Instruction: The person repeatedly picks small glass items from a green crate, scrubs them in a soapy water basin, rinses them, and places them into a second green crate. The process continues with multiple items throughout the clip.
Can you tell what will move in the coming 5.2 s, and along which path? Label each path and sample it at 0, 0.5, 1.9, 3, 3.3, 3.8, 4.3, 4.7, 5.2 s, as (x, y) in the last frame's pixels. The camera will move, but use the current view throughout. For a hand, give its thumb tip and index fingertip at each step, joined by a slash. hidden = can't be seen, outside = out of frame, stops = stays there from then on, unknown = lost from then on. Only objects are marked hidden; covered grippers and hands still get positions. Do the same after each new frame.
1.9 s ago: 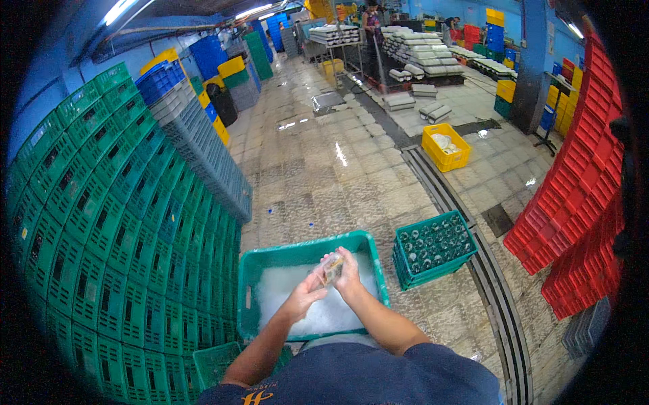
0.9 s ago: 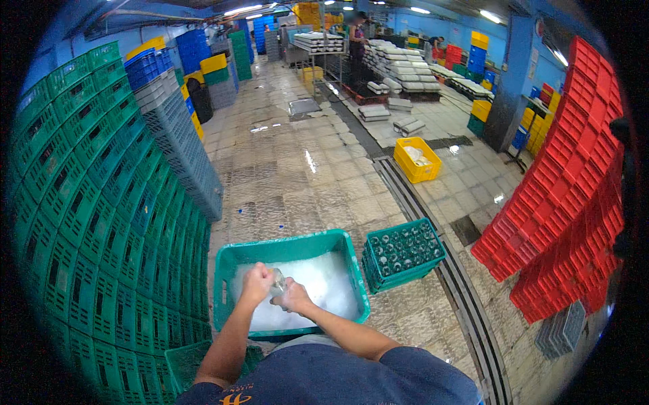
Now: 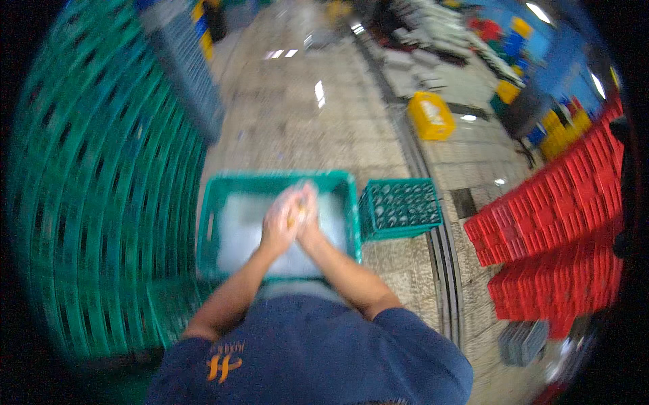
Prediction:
clear drinking glass: (298, 210) (284, 223) hidden hidden hidden hidden hidden hidden hidden
clear drinking glass: hidden hidden hidden (165, 318) (200, 270) (322, 240) (309, 225) (270, 232) (258, 242)
yellow and green sponge: (293, 214) (271, 236) hidden hidden hidden hidden (305, 234) (261, 230) hidden
left hand: (295, 208)/(292, 193) (285, 231)/(268, 221) (186, 294)/(178, 289) (157, 321)/(155, 321) (198, 278)/(186, 264) (281, 227)/(282, 226) (297, 244)/(300, 219) (255, 234)/(256, 221) (262, 205)/(263, 207)
right hand: (310, 188)/(297, 193) (291, 212)/(283, 215) (276, 278)/(273, 265) (105, 264)/(93, 249) (219, 267)/(200, 235) (314, 241)/(326, 217) (321, 216)/(316, 214) (276, 220)/(261, 219) (268, 217)/(256, 220)

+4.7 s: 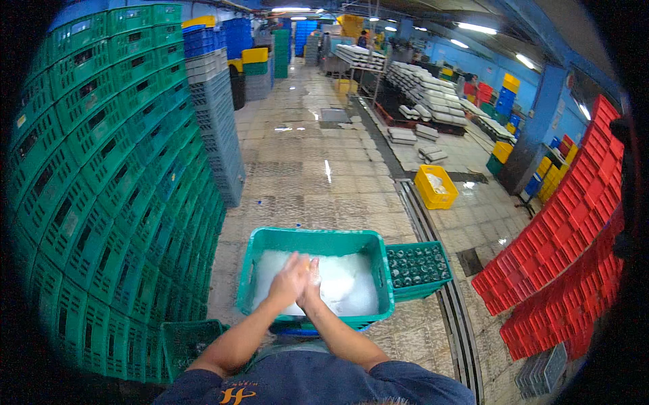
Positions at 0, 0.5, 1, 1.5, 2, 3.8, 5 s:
clear drinking glass: (309, 273) (299, 282) (366, 276) (357, 256) (301, 271) (317, 255) (275, 265)
yellow and green sponge: (307, 266) hidden hidden hidden (300, 252) (319, 241) (273, 254)
left hand: (301, 270)/(301, 259) (305, 246)/(304, 249) (318, 294)/(314, 293) (359, 253)/(350, 238) (299, 245)/(299, 243) (327, 235)/(316, 237) (271, 238)/(266, 248)
right hand: (315, 261)/(300, 261) (311, 256)/(296, 261) (372, 260)/(363, 263) (357, 246)/(345, 247) (313, 248)/(291, 256) (329, 243)/(320, 247) (274, 264)/(272, 262)

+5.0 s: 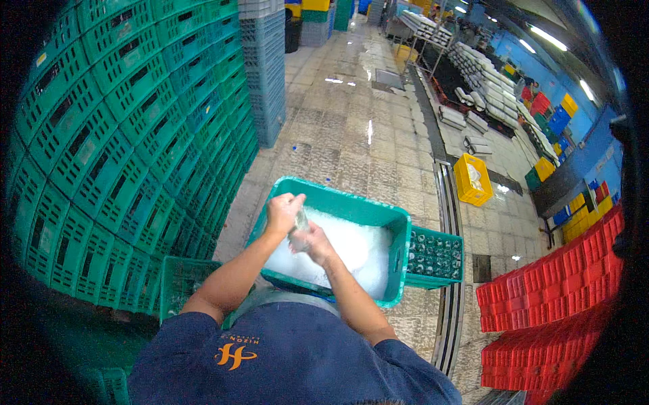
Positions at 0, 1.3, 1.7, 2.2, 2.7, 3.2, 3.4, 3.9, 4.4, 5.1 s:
clear drinking glass: (298, 229) (361, 222) (260, 241) (203, 284) (204, 314) (216, 298) hidden hidden hidden hidden
clear drinking glass: hidden hidden hidden hidden hidden hidden hidden hidden (197, 280) (417, 257)
yellow and green sponge: (299, 216) (348, 215) hidden hidden hidden (207, 294) (195, 291) hidden hidden (373, 235)
left hand: (301, 197)/(293, 207) (362, 233)/(353, 216) (250, 248)/(248, 240) (191, 299)/(202, 290) (199, 316)/(196, 316) (219, 301)/(210, 293) (205, 295)/(195, 288) (206, 298)/(204, 294) (203, 292)/(197, 285) (371, 232)/(370, 230)
right hand: (297, 228)/(296, 224) (365, 208)/(355, 211) (284, 194)/(282, 195) (256, 193)/(251, 176) (346, 291)/(347, 277) (341, 298)/(349, 289) (341, 298)/(350, 290) (341, 298)/(349, 288) (312, 290)/(308, 265) (405, 272)/(417, 241)

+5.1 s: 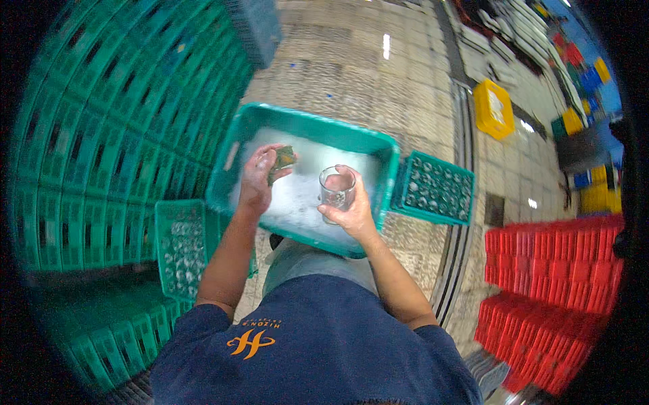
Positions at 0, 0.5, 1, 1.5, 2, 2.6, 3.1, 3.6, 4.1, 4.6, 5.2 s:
clear drinking glass: (337, 189) (382, 195) (298, 148) (260, 162) (282, 157) (300, 160) (345, 185) (312, 150) (272, 179) (328, 186) (348, 175)
yellow and green sponge: (283, 160) (325, 201) (300, 172) (261, 128) (272, 131) (302, 132) (310, 204) (312, 190) (313, 174) (315, 156) (332, 164)
left hand: (277, 157)/(283, 153) (326, 200)/(329, 198) (286, 141)/(288, 125) (260, 139)/(268, 129) (279, 147)/(282, 136) (299, 127)/(302, 130) (308, 202)/(314, 201) (310, 147)/(313, 131) (285, 141)/(283, 138) (315, 156)/(313, 155) (335, 179)/(336, 167)
right hand: (318, 209)/(339, 167) (393, 189)/(401, 169) (313, 134)/(298, 128) (283, 141)/(260, 136) (305, 145)/(289, 135) (314, 140)/(316, 140) (367, 167)/(354, 168) (330, 135)/(308, 129) (291, 152)/(282, 151) (350, 171)/(331, 170) (368, 160)/(355, 162)

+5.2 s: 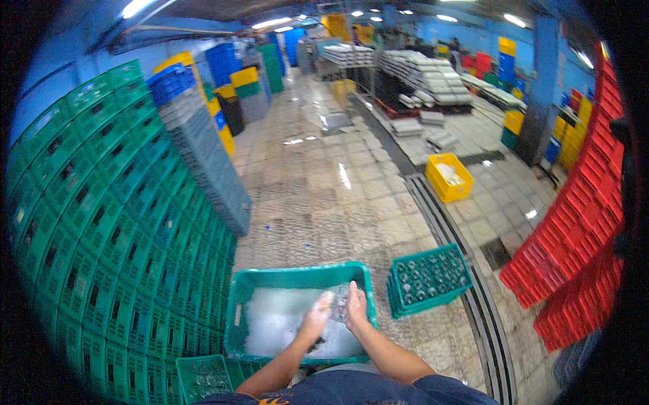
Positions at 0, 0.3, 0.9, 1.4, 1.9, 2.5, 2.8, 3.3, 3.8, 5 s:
clear drinking glass: (342, 303) (300, 299) (296, 298) (294, 307) (314, 295) (352, 312) (326, 302) (290, 311) (309, 294) (314, 322)
yellow and green sponge: (328, 300) (318, 300) (297, 299) (289, 284) (295, 286) (302, 289) (306, 290) hidden hidden hidden
left hand: (334, 310)/(331, 301) (298, 295)/(297, 288) (292, 298)/(285, 285) (292, 282)/(294, 280) (305, 302)/(314, 301) (334, 346)/(335, 342) (309, 296)/(313, 287) (292, 318)/(289, 316) (312, 322)/(315, 299) (320, 304)/(316, 305)
right hand: (353, 285)/(344, 291) (310, 281)/(293, 283) (286, 294)/(289, 295) (306, 286)/(286, 291) (300, 300)/(319, 282) (336, 319)/(353, 302) (318, 312)/(335, 297) (280, 325)/(287, 310) (315, 272)/(310, 273) (305, 327)/(304, 320)

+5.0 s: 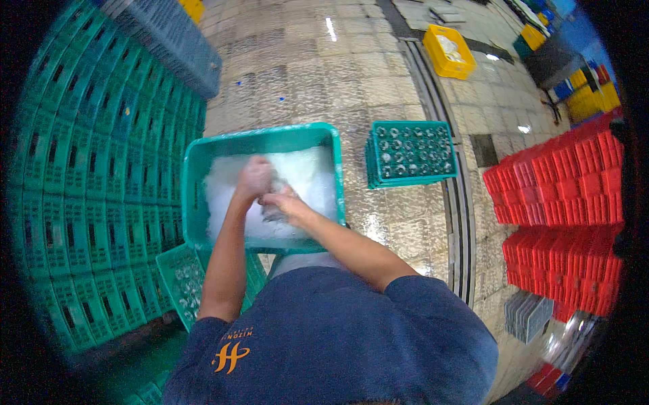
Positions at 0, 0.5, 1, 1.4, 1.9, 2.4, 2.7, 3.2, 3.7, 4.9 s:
clear drinking glass: (273, 199) (279, 181) (208, 200) (163, 277) (172, 265) hidden hidden hidden hidden hidden
clear drinking glass: hidden hidden hidden hidden hidden hidden hidden hidden (158, 264) (314, 184)
yellow and green sponge: hidden hidden (199, 218) hidden hidden hidden (165, 257) hidden hidden (291, 174)
left hand: (280, 178)/(275, 178) (277, 167)/(276, 166) (206, 212)/(197, 205) (161, 283)/(162, 284) (173, 266)/(168, 262) (175, 252)/(175, 251) (164, 263)/(164, 262) (176, 253)/(176, 253) (156, 268)/(155, 271) (296, 186)/(292, 167)
right hand: (263, 207)/(262, 198) (290, 167)/(278, 166) (217, 188)/(219, 191) (233, 238)/(229, 224) (235, 237)/(234, 227) (223, 248)/(225, 229) (206, 236)/(203, 215) (216, 240)/(208, 228) (196, 241)/(183, 224) (331, 162)/(323, 164)

